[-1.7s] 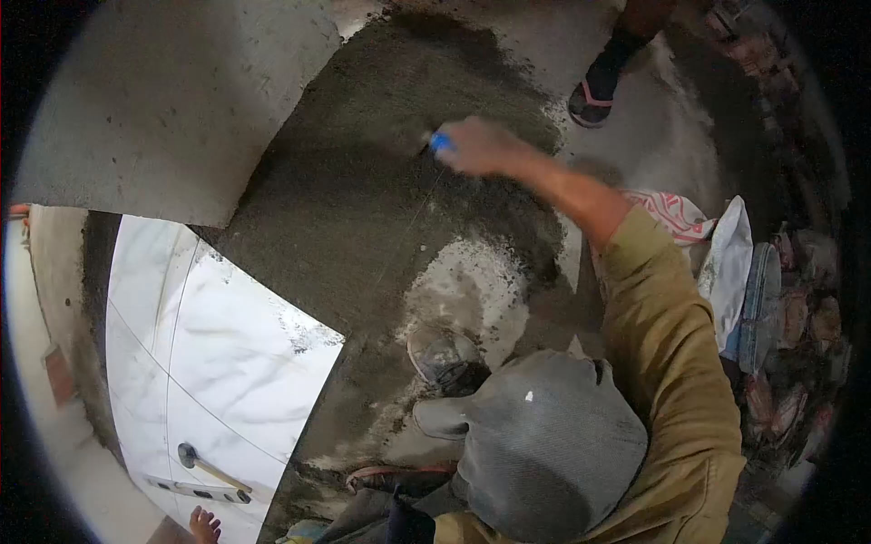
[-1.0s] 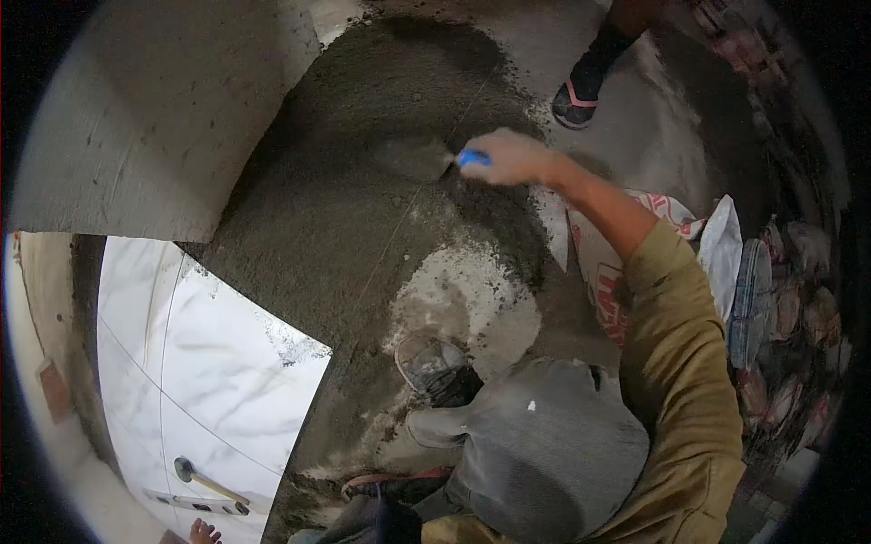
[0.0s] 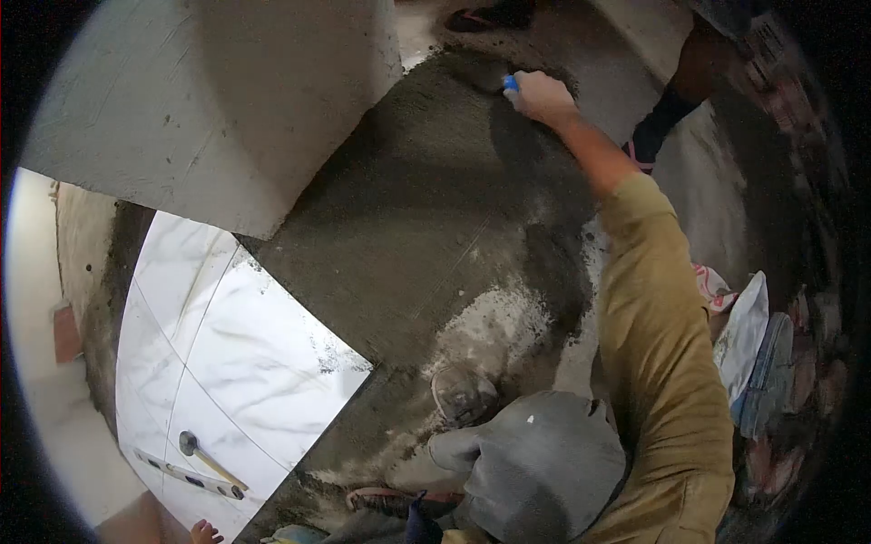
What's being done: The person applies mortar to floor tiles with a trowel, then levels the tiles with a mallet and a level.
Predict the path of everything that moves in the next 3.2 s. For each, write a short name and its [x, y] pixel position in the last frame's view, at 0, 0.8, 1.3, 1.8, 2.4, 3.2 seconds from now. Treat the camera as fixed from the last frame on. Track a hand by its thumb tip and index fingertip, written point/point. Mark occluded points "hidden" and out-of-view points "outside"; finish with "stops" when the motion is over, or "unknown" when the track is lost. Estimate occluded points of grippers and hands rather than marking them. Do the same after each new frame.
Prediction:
blue-handled metal trowel: [498, 82] [502, 73] [538, 101] [435, 97] [398, 108] [391, 91]
left hand: [187, 504]/[185, 498] [206, 540]/[198, 525] [196, 514]/[185, 499] [158, 502]/[143, 490] [123, 483]/[106, 474] unknown
right hand: [504, 96]/[518, 90] [507, 84]/[522, 82] [548, 112]/[559, 102] [417, 108]/[430, 110] [378, 122]/[398, 112] [359, 92]/[371, 92]

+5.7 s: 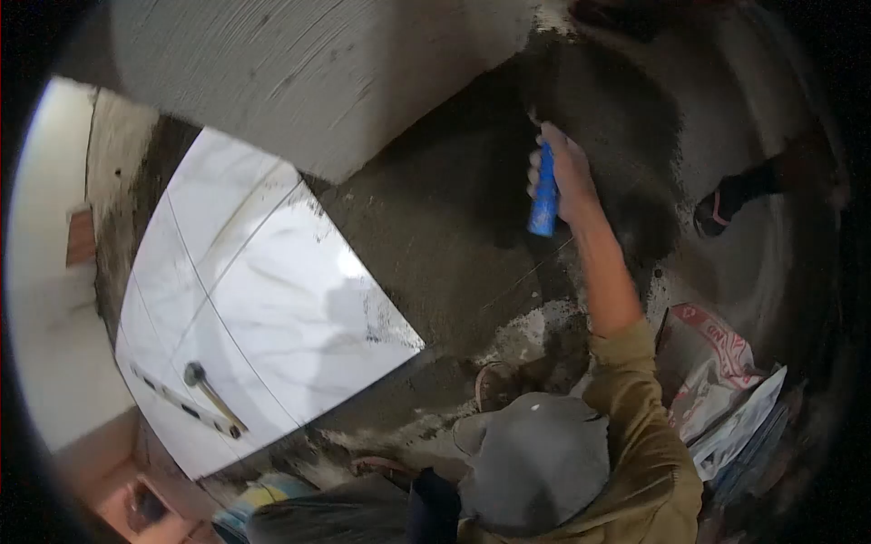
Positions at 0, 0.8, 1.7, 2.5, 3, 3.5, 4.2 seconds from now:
blue-handled metal trowel: [542, 143] [375, 246] [305, 276] [392, 350] [377, 244] [413, 230] [405, 238]
right hand: [548, 124]/[536, 138] [375, 254]/[402, 256] [304, 274]/[309, 286] [403, 366]/[413, 361] [379, 260]/[399, 257] [417, 248]/[439, 236] [408, 258]/[432, 252]

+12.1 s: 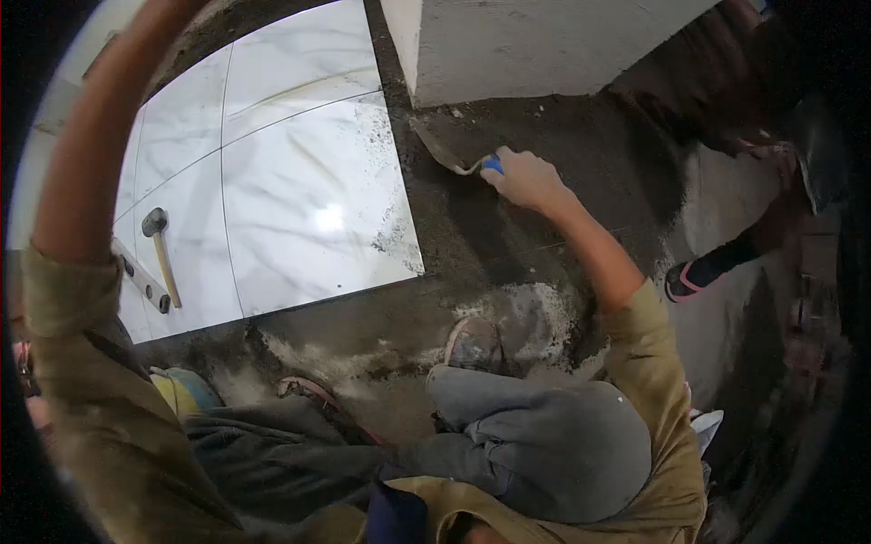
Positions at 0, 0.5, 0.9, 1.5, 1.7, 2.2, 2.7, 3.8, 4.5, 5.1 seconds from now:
blue-handled metal trowel: [470, 163] [470, 159] [459, 149] [491, 154] [489, 156] [461, 170] [485, 163] [507, 189] [502, 192] [502, 204]
left hand: [154, 22]/outside [105, 247]/[101, 236] [89, 286]/[84, 276] [95, 270]/[90, 261] [96, 268]/[92, 259] [81, 285]/[78, 279] [80, 290]/[78, 286] [73, 172]/[71, 150] [100, 245]/[99, 234] [80, 276]/[79, 272]
right hand: [488, 172]/[506, 163] [489, 166]/[506, 161] [478, 160]/[499, 153] [505, 163]/[527, 161] [500, 162]/[520, 156] [483, 177]/[505, 169] [502, 170]/[523, 162] [522, 210]/[528, 207] [520, 202]/[521, 212] [520, 213]/[517, 216]

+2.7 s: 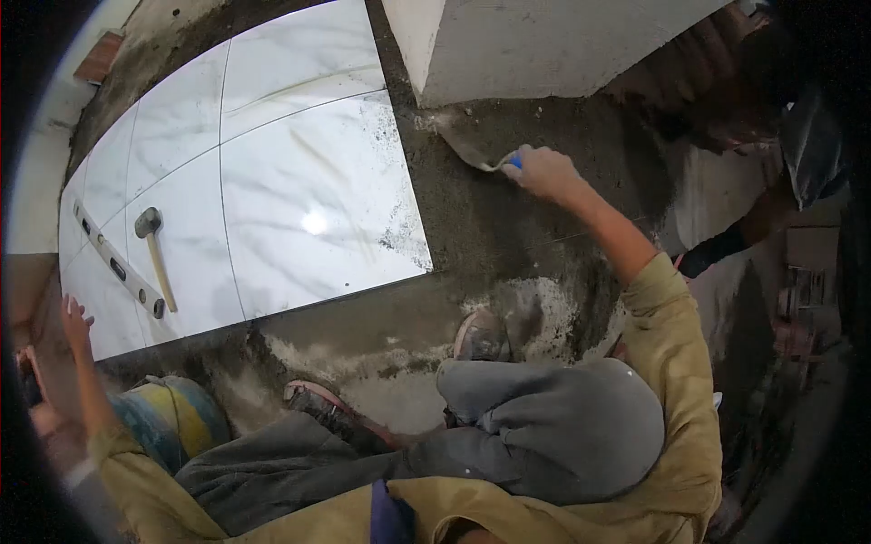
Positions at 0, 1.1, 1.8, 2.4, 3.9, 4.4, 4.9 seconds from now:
blue-handled metal trowel: [493, 160] [517, 186] [511, 189] [513, 199] [477, 171] [452, 159] [473, 182]
left hand: [70, 295]/[68, 290] [69, 161]/[67, 138] [92, 244]/[92, 233] [71, 280]/[69, 275] [71, 284]/[71, 285] [76, 286]/[71, 277] [70, 281]/[68, 278]
right hand: [510, 167]/[528, 160] [533, 205]/[536, 203] [529, 198]/[528, 208] [532, 207]/[527, 211] [485, 176]/[482, 182] [463, 162]/[461, 172] [477, 175]/[477, 186]

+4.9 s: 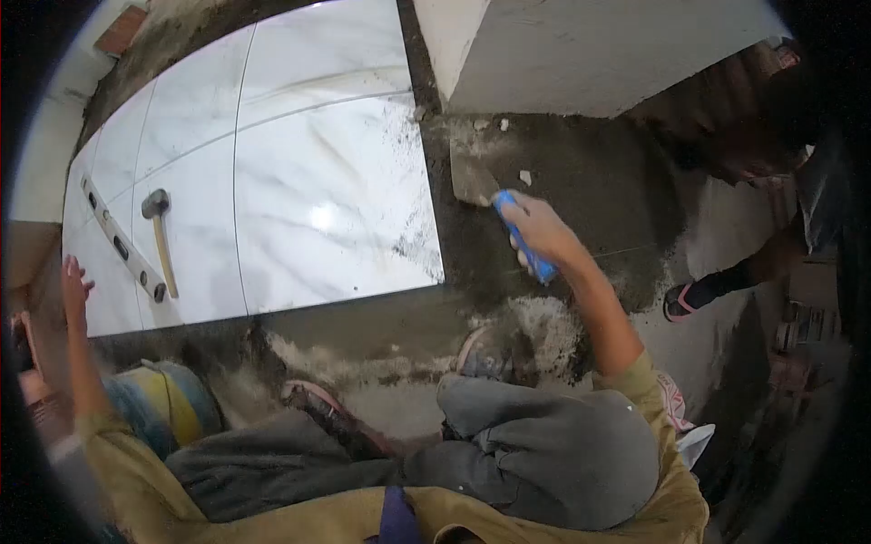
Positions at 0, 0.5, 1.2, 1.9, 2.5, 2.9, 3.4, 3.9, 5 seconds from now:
blue-handled metal trowel: [495, 199] [503, 182] [501, 166] [485, 170] [475, 159] [446, 123] [449, 127] [443, 166] [527, 194]
left hand: [71, 256]/[70, 252] [85, 230]/[82, 224] [72, 256]/[68, 250] [74, 266]/[71, 259] [77, 272]/[74, 266] [82, 258]/[79, 253] [89, 250]/[85, 245] [85, 241]/[82, 235] [72, 259]/[72, 253]
right hand: [501, 192]/[498, 202] [519, 184]/[519, 203] [521, 173]/[543, 172] [497, 192]/[512, 176] [491, 174]/[510, 170] [466, 139]/[485, 133] [471, 136]/[492, 134] [445, 176]/[454, 196] [532, 204]/[536, 218]

